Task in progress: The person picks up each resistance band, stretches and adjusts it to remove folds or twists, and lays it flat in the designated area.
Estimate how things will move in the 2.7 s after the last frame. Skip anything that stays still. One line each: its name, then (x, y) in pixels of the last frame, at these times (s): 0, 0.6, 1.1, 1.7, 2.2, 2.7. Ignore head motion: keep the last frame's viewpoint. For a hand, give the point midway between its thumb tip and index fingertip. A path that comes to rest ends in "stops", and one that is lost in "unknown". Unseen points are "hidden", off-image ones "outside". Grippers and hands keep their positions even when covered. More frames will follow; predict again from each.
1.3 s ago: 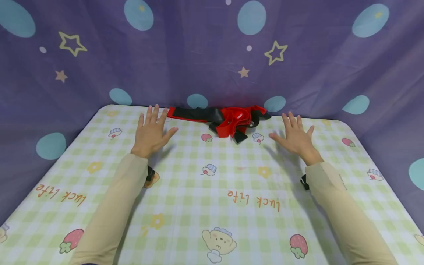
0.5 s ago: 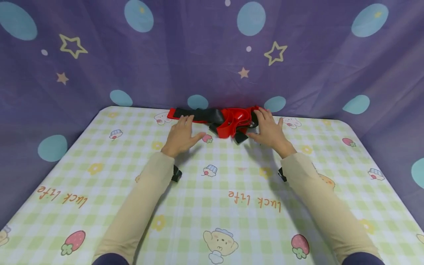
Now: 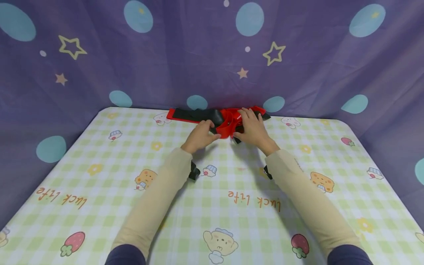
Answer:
red resistance band: (231, 121) (228, 122) (231, 120) (232, 114) (235, 111) (235, 104)
left hand: (212, 132) (216, 132) (222, 120) (224, 114) (228, 109) (231, 107)
right hand: (231, 122) (224, 124) (223, 122) (226, 109) (228, 97) (229, 82)

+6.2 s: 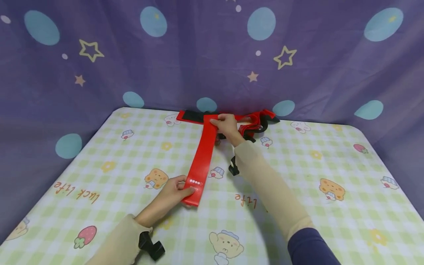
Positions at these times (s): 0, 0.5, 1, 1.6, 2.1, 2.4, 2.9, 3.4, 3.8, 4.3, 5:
red resistance band: (202, 159) (189, 169) (177, 173) (170, 175) (167, 178) (165, 179) (165, 170) stops
red resistance band: (250, 118) (250, 118) (250, 118) (250, 118) (250, 118) (250, 118) (250, 118) (250, 118) (250, 118) (240, 119) (235, 120)
left hand: (191, 187) (176, 198) (163, 203) (155, 205) (152, 209) (148, 212) (144, 204) (156, 188) (169, 178) (186, 158) (208, 141)
right hand: (208, 119) (195, 126) (185, 132) (181, 134) (182, 134) (189, 133) (199, 133) (218, 127) (229, 129) (233, 136) (237, 131)

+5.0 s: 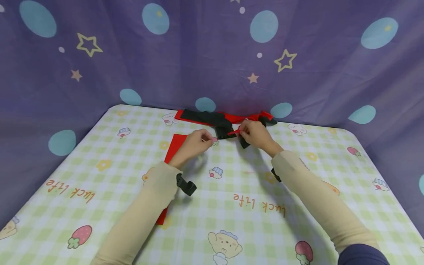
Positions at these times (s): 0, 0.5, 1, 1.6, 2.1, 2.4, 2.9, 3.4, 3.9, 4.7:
red resistance band: (240, 120) (235, 125) (238, 125) (242, 126) (250, 125) (252, 124) (252, 122) (252, 119) (249, 114) (240, 116)
left hand: (208, 141) (220, 129) (229, 128) (233, 128) (239, 120) (239, 114) (240, 104) (240, 93) (236, 78) (208, 78)
right hand: (236, 132) (236, 129) (235, 131) (234, 130) (238, 127) (239, 127) (240, 132) (241, 136) (242, 141) (252, 143)

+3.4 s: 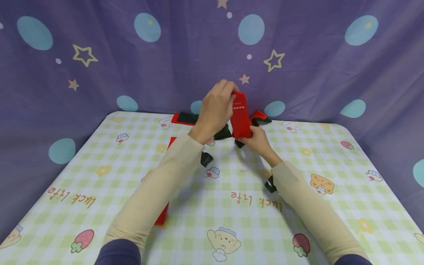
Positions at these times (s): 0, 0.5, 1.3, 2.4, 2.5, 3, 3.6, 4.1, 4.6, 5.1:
red resistance band: (240, 118) (238, 113) (229, 115) (228, 127) (228, 129) (224, 138) (218, 146) (212, 154) (207, 161) (198, 165)
left hand: (231, 94) (226, 80) (199, 81) (176, 124) (175, 129) (175, 146) (174, 164) (174, 179) (178, 198) (173, 208)
right hand: (235, 136) (237, 140) (246, 142) (265, 123) (265, 121) (260, 120) (246, 120) (235, 119) (222, 120) (209, 123)

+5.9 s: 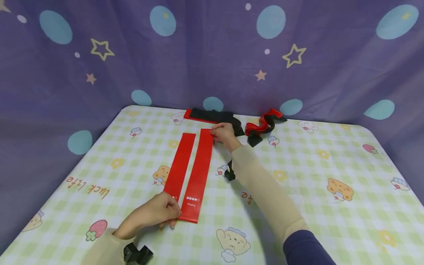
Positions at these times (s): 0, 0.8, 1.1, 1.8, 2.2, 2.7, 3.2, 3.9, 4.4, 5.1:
red resistance band: (199, 174) (198, 176) (199, 177) (200, 161) stops
black resistance band: (269, 127) (269, 127) (269, 127) (269, 127) (269, 127) (269, 127) (271, 122) (270, 121) (244, 137) (245, 143)
left hand: (173, 218) (171, 220) (171, 220) (178, 201) (186, 186) (200, 177) (219, 166) (233, 150) (239, 139) (235, 142)
right hand: (205, 130) (204, 133) (207, 133) (223, 132) (237, 130) (249, 132) (247, 135) (246, 133) stops

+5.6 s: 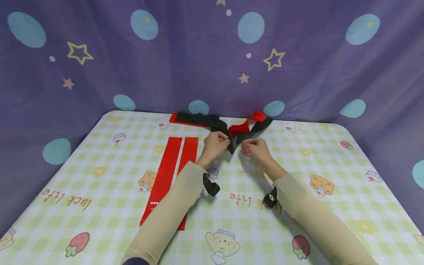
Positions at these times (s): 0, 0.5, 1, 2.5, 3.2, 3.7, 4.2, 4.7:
black resistance band: (248, 135) (251, 133) (245, 137) (247, 156) (247, 163) (243, 167) (232, 175) (223, 177)
left hand: (223, 140) (230, 136) (228, 143) (227, 181) (228, 192) (225, 208) (219, 217) (208, 219)
right hand: (238, 143) (232, 146) (242, 137) (252, 133) (251, 129) (248, 128) (235, 133) (225, 134)

